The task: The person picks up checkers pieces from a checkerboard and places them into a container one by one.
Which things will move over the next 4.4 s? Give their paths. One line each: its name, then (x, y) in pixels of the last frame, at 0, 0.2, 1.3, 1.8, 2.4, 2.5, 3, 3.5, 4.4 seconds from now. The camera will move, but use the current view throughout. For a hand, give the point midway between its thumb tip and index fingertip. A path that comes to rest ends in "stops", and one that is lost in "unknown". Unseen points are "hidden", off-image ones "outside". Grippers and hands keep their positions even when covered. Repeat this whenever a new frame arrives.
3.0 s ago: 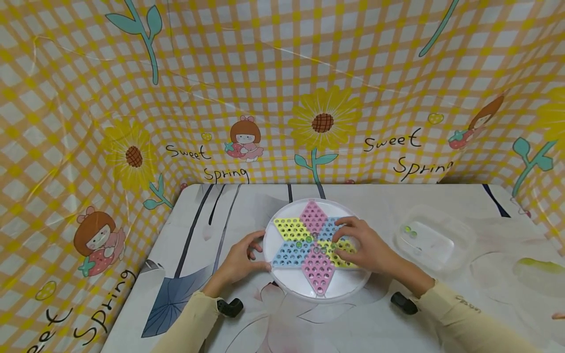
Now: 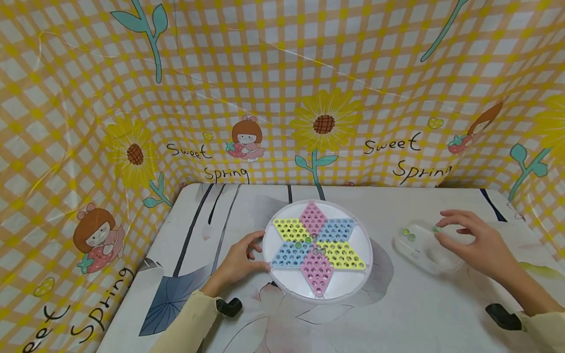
green glass marble: (436, 229) (439, 232) (413, 234) stops
right hand: (447, 231) (451, 234) (446, 226) (445, 219) (435, 210) (433, 209) (417, 206) (394, 206) (353, 222)

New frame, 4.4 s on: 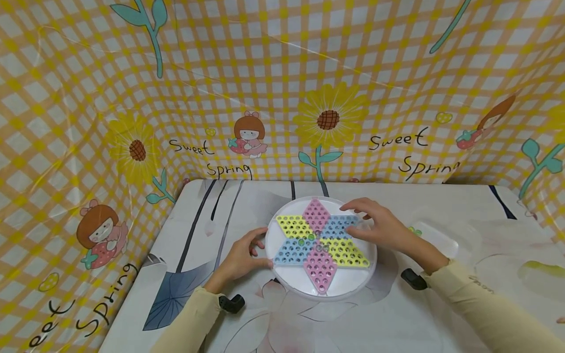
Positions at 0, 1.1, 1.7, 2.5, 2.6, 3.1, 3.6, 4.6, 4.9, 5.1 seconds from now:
clear glass marble: (326, 249) (326, 249) (326, 246) (326, 246) (326, 246) (330, 240) (337, 232) (377, 219) (397, 217) (407, 219)
right hand: (357, 220) (340, 246) (340, 249) (341, 248) (341, 248) (345, 241) (352, 231) (390, 222) (409, 221) (420, 222)

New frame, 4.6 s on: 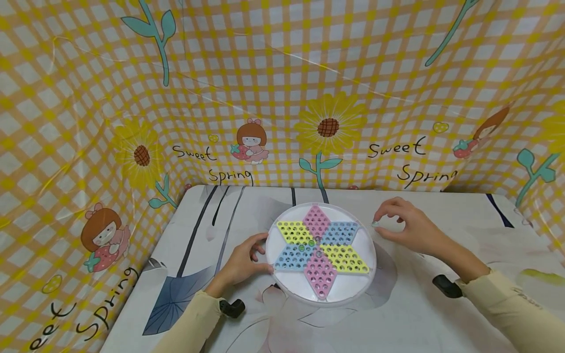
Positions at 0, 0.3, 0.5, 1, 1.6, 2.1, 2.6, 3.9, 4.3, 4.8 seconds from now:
clear glass marble: (376, 225) (396, 223) (406, 225) (429, 229) (438, 236) (434, 238) (423, 246) hidden hidden hidden
right hand: (389, 227) (408, 227) (419, 228) (442, 232) (450, 237) (446, 238) (446, 238) (430, 222) (411, 214) (387, 209)

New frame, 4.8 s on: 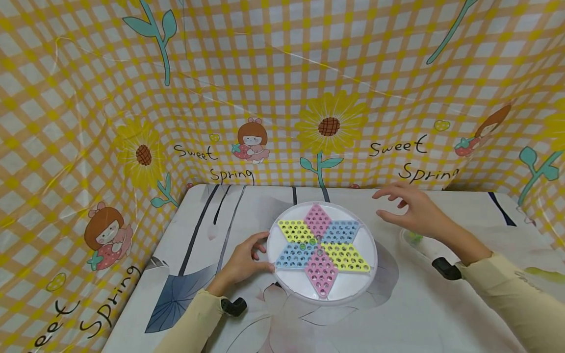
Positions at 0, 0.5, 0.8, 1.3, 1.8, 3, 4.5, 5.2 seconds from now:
clear glass marble: (319, 238) (319, 238) (319, 238) (319, 238) (319, 238) (319, 237) (328, 223) (345, 218)
right hand: (388, 207) (365, 207) (356, 209) (343, 219) (336, 230) (334, 238) (343, 223) (359, 220)

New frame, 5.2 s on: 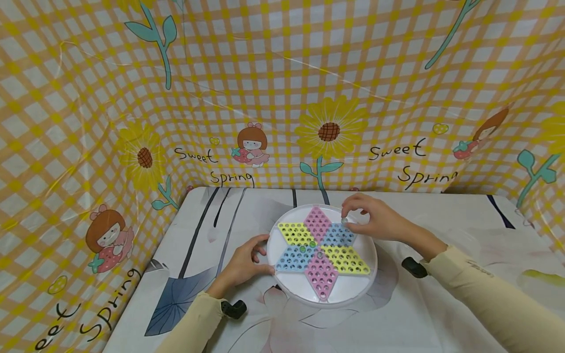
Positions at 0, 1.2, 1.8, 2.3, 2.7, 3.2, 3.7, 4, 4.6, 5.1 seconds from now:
clear glass marble: (344, 221) (405, 222) (430, 227) (434, 236) (434, 241) (424, 243) hidden hidden hidden hidden
right hand: (358, 222) (417, 224) (442, 229) (445, 236) (444, 240) (443, 236) (441, 234) (441, 232) (430, 224) (413, 220)

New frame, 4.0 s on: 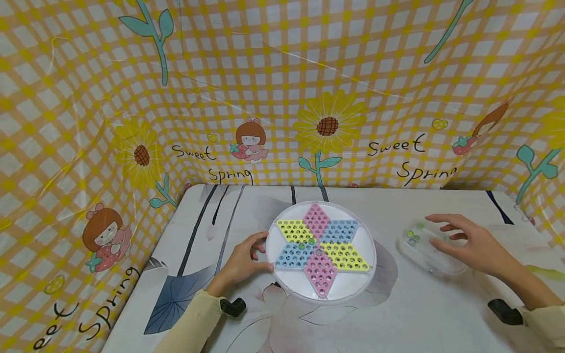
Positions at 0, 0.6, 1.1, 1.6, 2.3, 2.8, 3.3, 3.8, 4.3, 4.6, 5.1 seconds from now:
right hand: (440, 229) (429, 221) (412, 217) (393, 213) (360, 214) (340, 232) (333, 246) stops

